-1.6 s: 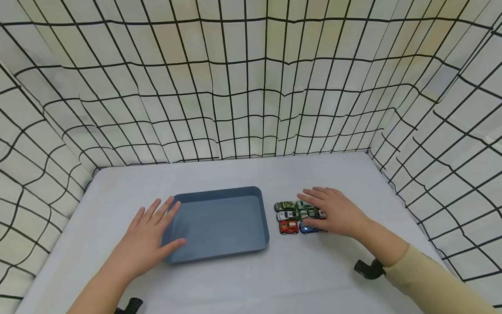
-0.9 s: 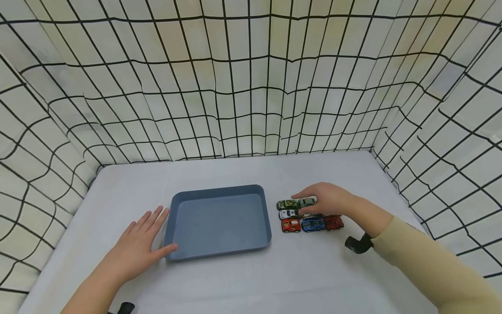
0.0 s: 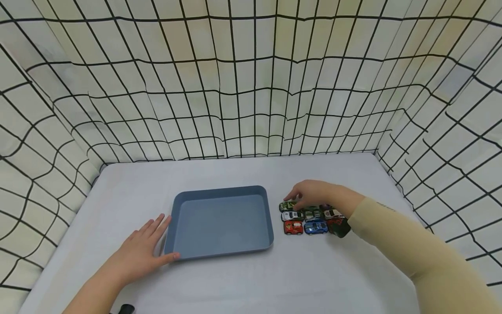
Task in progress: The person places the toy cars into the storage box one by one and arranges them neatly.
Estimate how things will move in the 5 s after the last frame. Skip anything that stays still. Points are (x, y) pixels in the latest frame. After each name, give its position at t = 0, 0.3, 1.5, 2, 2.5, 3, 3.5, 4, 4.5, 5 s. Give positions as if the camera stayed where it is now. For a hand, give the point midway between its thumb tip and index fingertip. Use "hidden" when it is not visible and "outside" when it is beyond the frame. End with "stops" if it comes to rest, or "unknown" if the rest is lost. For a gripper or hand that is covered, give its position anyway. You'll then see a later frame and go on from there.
green camouflage toy car: (289, 206) (288, 205) (287, 200) (284, 198) (261, 201) (228, 216) (204, 230) (195, 236) stops
right hand: (279, 206) (278, 206) (276, 200) (272, 198) (251, 201) (218, 215) (194, 229) (184, 235) stops

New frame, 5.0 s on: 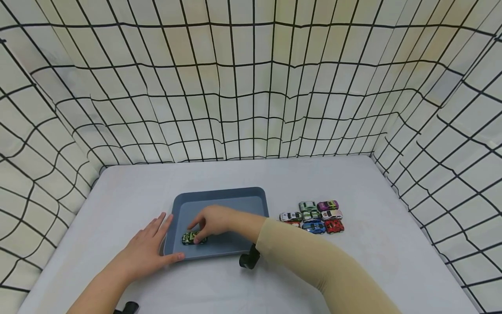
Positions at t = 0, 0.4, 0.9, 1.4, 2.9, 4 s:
right hand: (182, 235) (189, 229) (217, 215) (255, 211) (279, 214) (276, 207)

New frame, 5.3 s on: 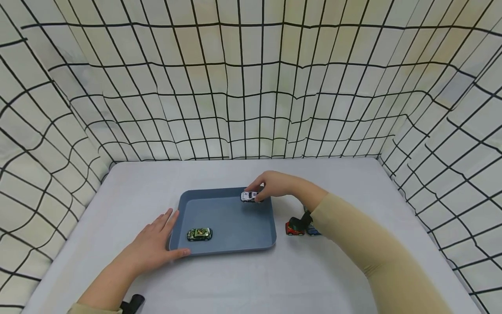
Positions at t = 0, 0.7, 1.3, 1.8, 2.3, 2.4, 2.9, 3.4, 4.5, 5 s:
white and black toy police car: (251, 196) (219, 210) (204, 217) stops
right hand: (240, 196) (209, 209) (194, 216) (191, 215) (197, 207) (199, 206) (223, 199) (257, 203) (284, 227) (284, 227)

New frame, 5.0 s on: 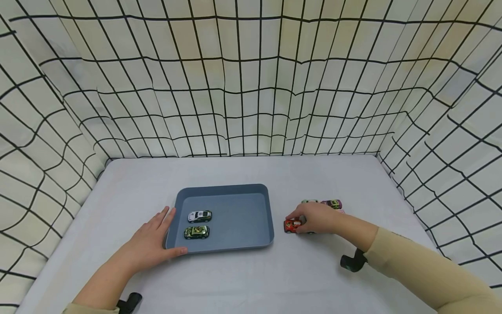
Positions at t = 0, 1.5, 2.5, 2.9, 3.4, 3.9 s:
red toy car with white markings: (293, 225) (265, 196) (213, 195) (205, 201) stops
right hand: (282, 225) (254, 196) (202, 195) (194, 201) (191, 203) (191, 202)

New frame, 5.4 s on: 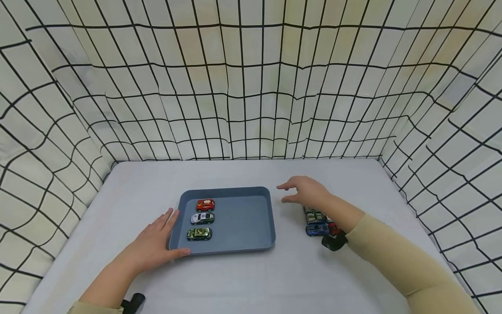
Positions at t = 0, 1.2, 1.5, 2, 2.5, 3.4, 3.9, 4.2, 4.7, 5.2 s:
pale green toy car: hidden (311, 207) (310, 207) (308, 204) (304, 198) (252, 207) (233, 223) (229, 227) (227, 231) (226, 233)
right hand: (270, 194) (301, 205) (300, 206) (298, 203) (293, 197) (243, 206) (223, 221) (218, 224) (216, 229) (215, 232)

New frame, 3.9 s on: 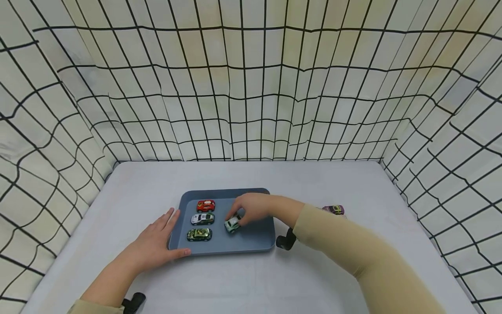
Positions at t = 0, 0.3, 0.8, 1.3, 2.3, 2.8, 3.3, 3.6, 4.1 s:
pale green toy car: (233, 224) (229, 227) (227, 231) stops
right hand: (223, 221) (219, 225) (216, 230) (215, 232) (229, 212) (264, 206) (299, 211) (303, 215) (303, 219)

